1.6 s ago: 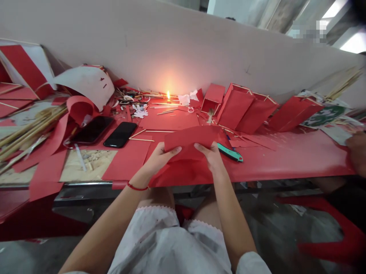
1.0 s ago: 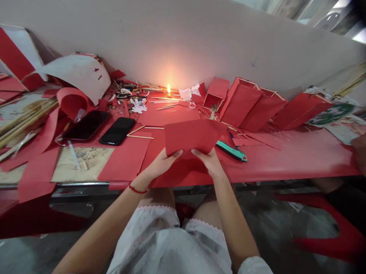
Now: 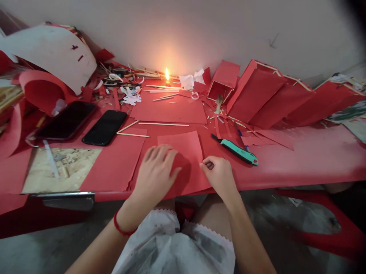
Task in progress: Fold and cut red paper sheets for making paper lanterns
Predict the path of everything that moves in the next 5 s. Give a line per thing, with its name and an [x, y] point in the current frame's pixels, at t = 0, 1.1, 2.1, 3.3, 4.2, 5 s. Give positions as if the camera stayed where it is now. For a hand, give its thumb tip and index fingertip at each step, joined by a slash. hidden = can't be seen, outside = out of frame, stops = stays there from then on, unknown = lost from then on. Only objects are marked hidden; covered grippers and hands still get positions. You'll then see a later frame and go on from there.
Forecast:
short bamboo stick: [133, 135] [155, 128] [167, 135] [168, 132] [171, 131] [171, 131]
left hand: [179, 165]/[176, 154] [189, 174]/[188, 157] [189, 172]/[188, 157] [186, 157]/[181, 141] stops
right hand: [202, 164]/[202, 168] [170, 131]/[171, 132] [179, 134]/[177, 138] [180, 133]/[179, 137] [192, 129]/[186, 126] [191, 127]/[185, 127]

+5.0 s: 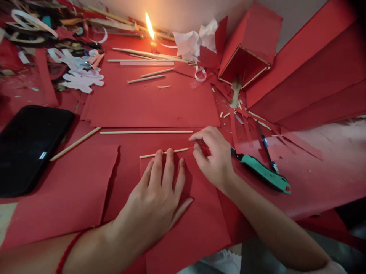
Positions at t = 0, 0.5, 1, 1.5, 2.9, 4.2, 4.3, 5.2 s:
green and black utility knife: [264, 173] [256, 168] [229, 197] [202, 179] [200, 178] [206, 200] [206, 201] [210, 216]
right hand: [199, 142]/[189, 142] [264, 180]/[263, 165] [237, 217]/[233, 182] [222, 221]/[206, 184] [212, 216]/[203, 179] [223, 244]/[219, 207] [224, 248]/[218, 209] [227, 270]/[223, 231]

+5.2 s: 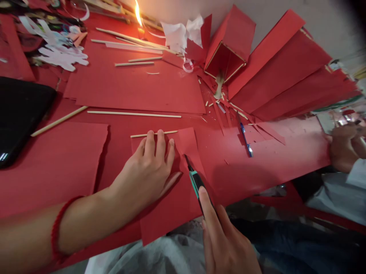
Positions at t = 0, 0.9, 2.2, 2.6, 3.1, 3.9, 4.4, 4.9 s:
green and black utility knife: [197, 183] [199, 182] [190, 156] [191, 161] [197, 173] [201, 191] [230, 146] [227, 149]
left hand: [176, 168]/[173, 141] [176, 169]/[171, 140] [176, 168]/[172, 140] [177, 169]/[172, 140] [178, 170]/[172, 141] [178, 169]/[172, 140] [178, 170]/[172, 141] [178, 170]/[168, 135]
right hand: [210, 225]/[207, 189] [211, 215]/[205, 181] [203, 183]/[191, 153] [206, 195]/[192, 159] [210, 206]/[200, 167] [215, 232]/[210, 195] [236, 163]/[235, 142] [183, 137]/[190, 142]

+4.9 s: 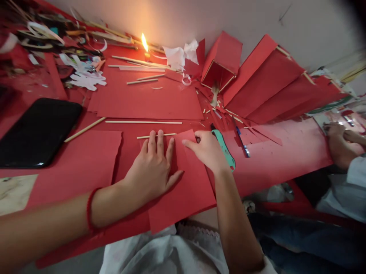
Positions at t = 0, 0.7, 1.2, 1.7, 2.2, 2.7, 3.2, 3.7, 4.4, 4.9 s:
red paper sheet: [182, 181] [186, 165] [182, 147] hidden [230, 241] [180, 181] [179, 181] [179, 174] stops
left hand: [180, 170]/[171, 139] [160, 131]/[156, 118] [149, 122]/[145, 121] [214, 190]/[195, 157] [172, 228]/[186, 219] [144, 231]/[161, 222] [141, 221]/[152, 217] [147, 199]/[136, 203] [145, 201]/[144, 199] unknown
right hand: [184, 140]/[190, 144] [200, 131]/[214, 143] [206, 115]/[208, 117] [240, 194]/[257, 174] [273, 232]/[263, 236] [209, 200]/[200, 199] [214, 197]/[207, 197] [210, 182]/[211, 183] [212, 180]/[209, 171] [214, 178]/[216, 167]

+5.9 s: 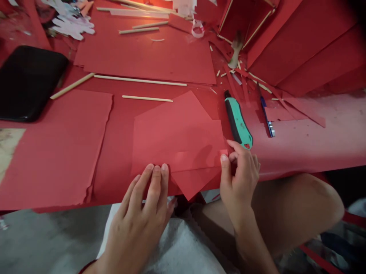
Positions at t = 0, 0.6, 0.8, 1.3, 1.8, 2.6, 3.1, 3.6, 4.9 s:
left hand: [168, 196]/[171, 170] [166, 199]/[152, 168] [151, 179]/[134, 155] [134, 165]/[130, 174] [132, 169]/[131, 175] [133, 171]/[132, 175] [153, 193]/[169, 163] [167, 202]/[153, 173] [168, 204]/[151, 171]
right hand: [226, 155]/[225, 142] [222, 154]/[224, 147] [220, 154]/[223, 149] [221, 155]/[227, 144] [221, 154]/[225, 147] [220, 152]/[226, 155] [218, 153]/[225, 154] [220, 152]/[223, 156] [222, 153]/[223, 157]

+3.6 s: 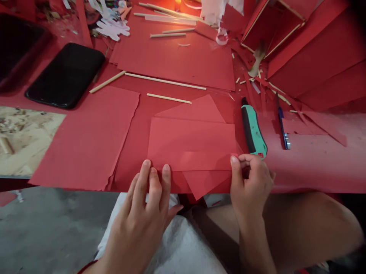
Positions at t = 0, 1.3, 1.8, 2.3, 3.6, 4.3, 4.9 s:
red paper sheet: [193, 145] [193, 146] [192, 145] [193, 145] [191, 146] [183, 143] [189, 146]
left hand: [177, 198]/[169, 168] [179, 200]/[168, 166] [182, 199]/[180, 167] [184, 200]/[182, 169] [172, 203]/[166, 171] [160, 203]/[160, 175] [159, 199]/[161, 175]
right hand: [234, 157]/[236, 162] [236, 158]/[236, 162] [239, 157]/[239, 161] [207, 194]/[199, 177] [242, 189]/[235, 168] [179, 184]/[170, 171] [218, 175]/[201, 173]

